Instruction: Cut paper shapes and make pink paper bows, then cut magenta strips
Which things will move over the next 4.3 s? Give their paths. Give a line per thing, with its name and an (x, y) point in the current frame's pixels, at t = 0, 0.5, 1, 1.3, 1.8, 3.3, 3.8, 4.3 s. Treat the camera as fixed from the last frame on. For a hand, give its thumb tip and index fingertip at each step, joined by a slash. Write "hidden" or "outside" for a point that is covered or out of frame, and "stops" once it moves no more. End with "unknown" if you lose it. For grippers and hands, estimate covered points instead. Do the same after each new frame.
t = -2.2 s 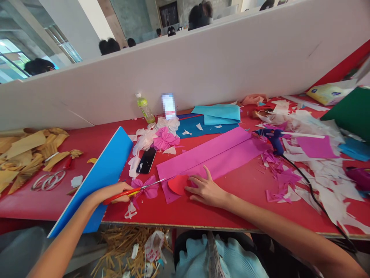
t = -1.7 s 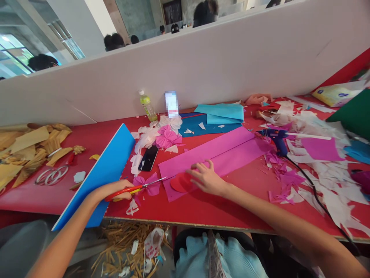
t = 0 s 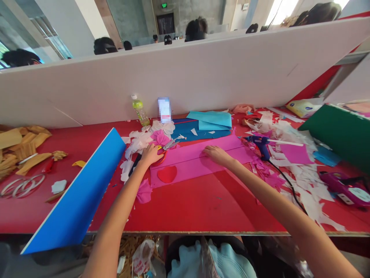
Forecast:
red petal-shaped template: (167, 174) (165, 173) (149, 135) (151, 138) stops
blue hot glue gun: (260, 143) (260, 143) (260, 143) (260, 143) (263, 135) hidden (256, 126) (256, 126)
left hand: (163, 153)/(160, 148) (168, 177)/(171, 175) (160, 140)/(161, 135) (174, 163)/(177, 161) (174, 166)/(177, 164) (177, 172)/(178, 166) (172, 162)/(174, 161) (168, 161)/(171, 160)
right hand: (207, 154)/(203, 154) (207, 156)/(203, 155) (217, 157)/(214, 157) (253, 156)/(255, 156) (261, 142)/(265, 143) unknown

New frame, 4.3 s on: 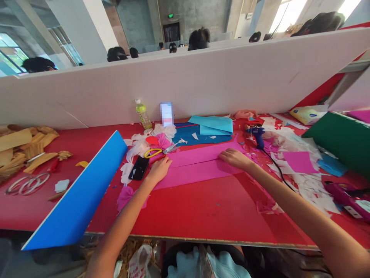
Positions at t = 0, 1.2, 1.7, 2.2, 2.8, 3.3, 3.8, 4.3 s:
scissors with red and yellow handles: (164, 151) (164, 151) (164, 151) (164, 151) (164, 151) (164, 151) (164, 151) (156, 154)
long magenta paper sheet: (201, 163) (220, 162) (225, 159) (219, 153) (208, 167) (207, 179) (211, 176) (211, 176)
left hand: (168, 165)/(171, 164) (159, 155)/(161, 150) unknown
right hand: (223, 158)/(220, 159) (265, 135)/(259, 134) (279, 127)/(269, 128) (271, 112)/(268, 117) (229, 143)/(227, 146) (227, 147)/(225, 147) (226, 145)/(223, 143) (193, 192)/(187, 176)

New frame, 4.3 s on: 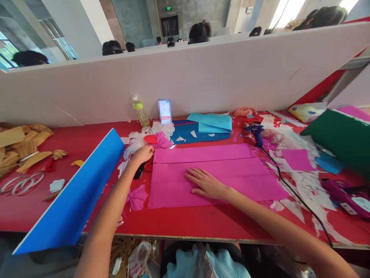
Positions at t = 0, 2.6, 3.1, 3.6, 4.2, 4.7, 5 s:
scissors with red and yellow handles: (154, 153) (126, 188) (134, 187) stops
left hand: (152, 151)/(154, 152) (109, 194)/(114, 200) (119, 193)/(121, 198) (121, 191)/(118, 195) (120, 193)/(124, 195) (122, 192)/(119, 196) (126, 194)/(120, 196)
right hand: (191, 191)/(185, 174) (182, 198)/(184, 201) (183, 198)/(184, 201) stops

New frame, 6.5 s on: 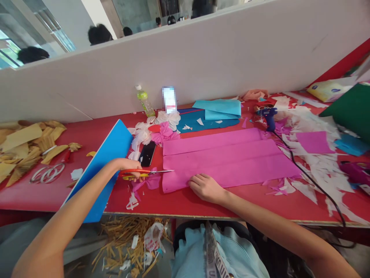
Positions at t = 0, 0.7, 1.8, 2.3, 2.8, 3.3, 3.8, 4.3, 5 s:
scissors with red and yellow handles: (150, 172) (153, 171) (160, 161) (161, 161) (163, 160) (163, 159) (166, 160) (168, 159) (169, 160)
left hand: (137, 179)/(141, 182) (142, 176)/(141, 180) (149, 166)/(151, 169) unknown
right hand: (191, 185)/(192, 187) (192, 181)/(190, 178) (198, 169)/(190, 147) unknown

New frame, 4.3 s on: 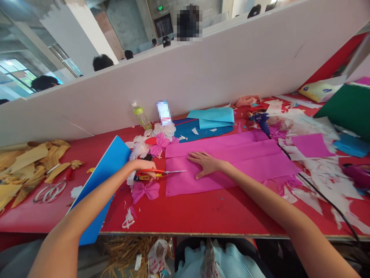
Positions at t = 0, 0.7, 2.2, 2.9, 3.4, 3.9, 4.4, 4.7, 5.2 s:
scissors with red and yellow handles: (164, 172) (165, 173) (172, 171) (171, 171) (174, 171) (177, 170) stops
left hand: (156, 179)/(152, 182) (153, 178)/(158, 181) (163, 178)/(162, 179) (161, 177)/(163, 179) (165, 178)/(167, 180) (166, 176)/(166, 178) (166, 175)/(164, 174) (165, 175)/(167, 176) (167, 180)/(168, 181)

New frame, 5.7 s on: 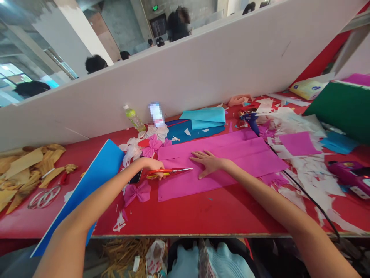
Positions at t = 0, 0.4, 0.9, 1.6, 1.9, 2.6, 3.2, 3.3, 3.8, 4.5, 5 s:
scissors with red and yellow handles: (173, 171) (174, 171) (173, 170) (176, 171) (177, 169) (176, 171) (178, 170) (179, 170) (177, 171) (181, 171) (182, 170)
left hand: (162, 181)/(163, 181) (163, 178)/(163, 180) (164, 180)/(159, 182) (165, 181)/(166, 180) (166, 177)/(165, 180) (165, 179)/(164, 180) (169, 177)/(165, 178) (170, 178)/(165, 178) (168, 179)/(165, 180) (170, 179)/(169, 179) (175, 181)/(168, 178)

